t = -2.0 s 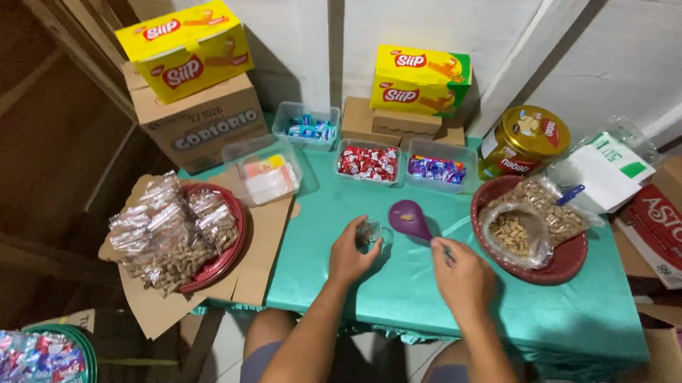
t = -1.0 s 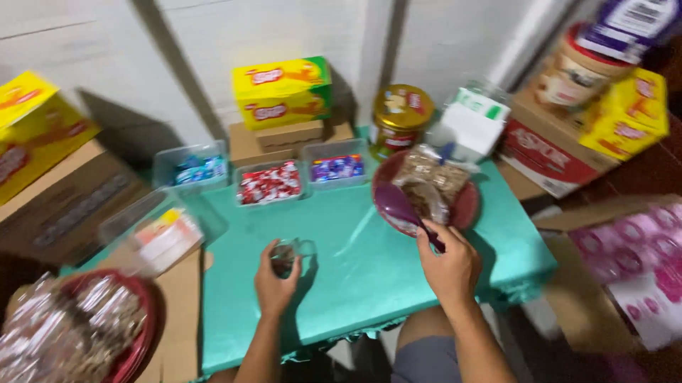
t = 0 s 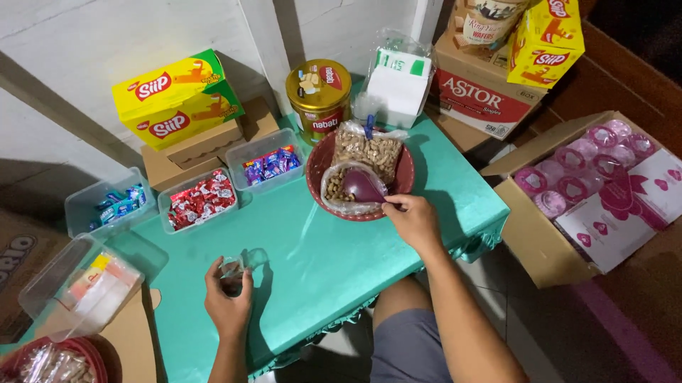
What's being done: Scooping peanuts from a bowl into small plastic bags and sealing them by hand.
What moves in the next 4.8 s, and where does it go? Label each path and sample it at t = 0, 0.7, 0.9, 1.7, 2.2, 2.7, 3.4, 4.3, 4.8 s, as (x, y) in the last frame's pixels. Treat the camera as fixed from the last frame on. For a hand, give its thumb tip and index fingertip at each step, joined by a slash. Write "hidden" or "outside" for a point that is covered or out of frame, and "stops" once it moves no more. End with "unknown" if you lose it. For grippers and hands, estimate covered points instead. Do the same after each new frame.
purple plastic spoon: (369, 189) (352, 191) (310, 209) (232, 268) (304, 215) (372, 192) (364, 189) (357, 193) (356, 189)
right hand: (384, 205)/(384, 200) (375, 208)/(374, 201) (337, 225)/(335, 217) (254, 282)/(249, 267) (328, 236)/(328, 222) (381, 214)/(383, 199) (374, 203)/(376, 196) (371, 207)/(371, 202) (365, 205)/(368, 198)

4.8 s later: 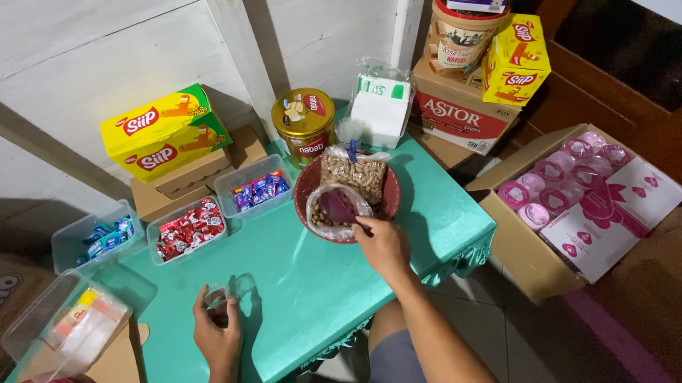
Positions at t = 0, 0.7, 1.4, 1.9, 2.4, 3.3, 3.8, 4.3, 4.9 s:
purple plastic spoon: (344, 211) (348, 208) (327, 213) (224, 283) (224, 288) (345, 215) (341, 211) (347, 210) (284, 236)
right hand: (353, 226)/(357, 218) (359, 224)/(362, 217) (350, 233)/(351, 225) (247, 297)/(249, 281) (245, 303)/(249, 287) (358, 233)/(357, 221) (351, 227)/(352, 219) (361, 229)/(361, 220) (309, 251)/(307, 242)

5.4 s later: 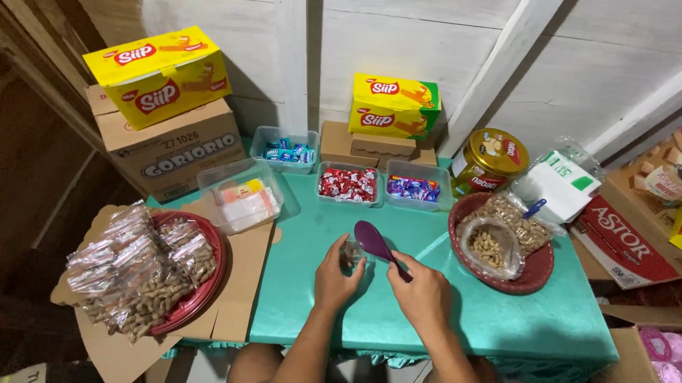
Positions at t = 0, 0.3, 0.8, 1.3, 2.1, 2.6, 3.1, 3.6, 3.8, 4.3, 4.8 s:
purple plastic spoon: (378, 246) (378, 247) (452, 238) (514, 255) (508, 252) (511, 255) (508, 254) (436, 237) (399, 239) (374, 249) (472, 237)
small clear plastic bag: (352, 252) (351, 252) (349, 252) (349, 251) (337, 250) (328, 250) (331, 252) (356, 255) (353, 254) (351, 254) (346, 253)
left hand: (363, 261)/(349, 235) (363, 261)/(348, 235) (361, 260)/(346, 234) (359, 258)/(343, 234) (350, 254)/(331, 235) (342, 253)/(323, 234) (345, 257)/(326, 235) (367, 262)/(351, 237) (365, 264)/(351, 237) (362, 262)/(347, 236) (358, 261)/(342, 236)
right hand: (392, 268)/(394, 252) (394, 269)/(395, 254) (463, 263)/(467, 255) (514, 280)/(518, 268) (514, 273)/(513, 265) (521, 274)/(514, 268) (524, 277)/(514, 272) (458, 262)/(453, 254) (418, 261)/(413, 255) (389, 270)/(390, 260) (486, 263)/(483, 262)

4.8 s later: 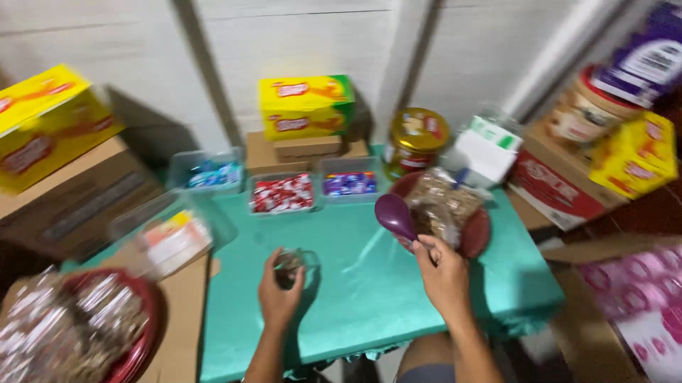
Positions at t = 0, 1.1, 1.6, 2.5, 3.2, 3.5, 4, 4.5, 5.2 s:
purple plastic spoon: (401, 221) (451, 234) (453, 228) (452, 227) (395, 220) (332, 239) (317, 253) (410, 230) (436, 231)
right hand: (417, 244)/(417, 243) (465, 250)/(458, 243) (467, 247)/(465, 240) (468, 245)/(462, 240) (418, 241)/(415, 235) (353, 260)/(350, 249) (340, 269)/(338, 259) (426, 252)/(427, 241) (449, 250)/(444, 240)

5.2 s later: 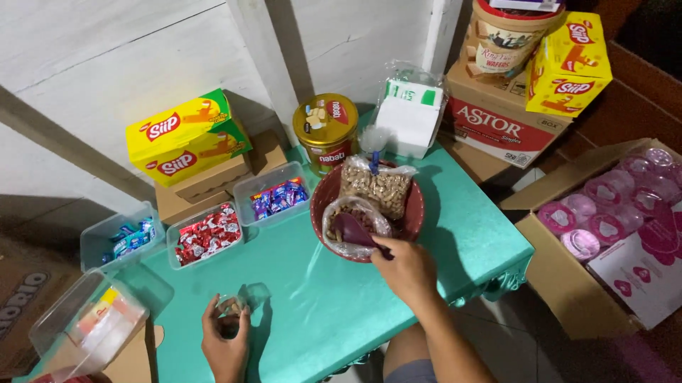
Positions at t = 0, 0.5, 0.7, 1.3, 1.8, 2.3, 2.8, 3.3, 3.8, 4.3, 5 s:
purple plastic spoon: (358, 232) (367, 226) (372, 223) (322, 237) (238, 294) (243, 297) (351, 241) (379, 237) (353, 231) (353, 229) (350, 222)
right hand: (374, 251)/(373, 237) (383, 246)/(383, 234) (388, 245)/(387, 232) (342, 260)/(341, 246) (249, 319)/(248, 298) (254, 322)/(252, 299) (368, 269)/(369, 251) (395, 258)/(395, 243) (368, 248)/(368, 234) stops

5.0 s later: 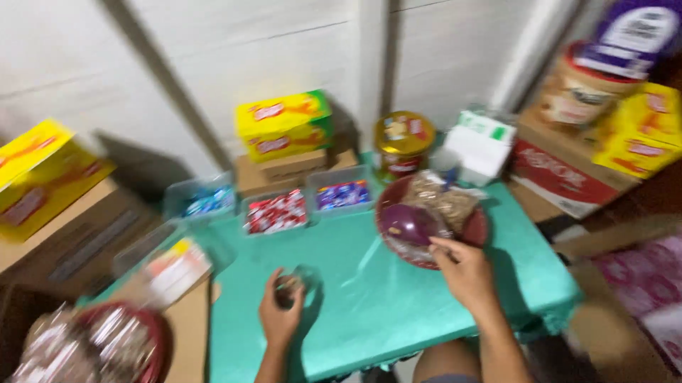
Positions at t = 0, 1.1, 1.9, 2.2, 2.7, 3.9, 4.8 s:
purple plastic spoon: (416, 228) (307, 270) (424, 237) (430, 235) (428, 231) (424, 240) (424, 240)
small clear plastic bag: (288, 286) (286, 290) (292, 286) (292, 286) (302, 286) (293, 296) (299, 298)
left hand: (301, 289)/(282, 270) (298, 295)/(279, 271) (277, 290)/(274, 267) (283, 288)/(280, 272) (285, 284)/(288, 276) (282, 287)/(280, 276) (288, 288)/(290, 282)
right hand: (434, 249)/(431, 239) (319, 289)/(316, 271) (440, 262)/(443, 247) (443, 260)/(445, 246) (445, 251)/(447, 241) (292, 296)/(298, 275) (299, 290)/(297, 284)

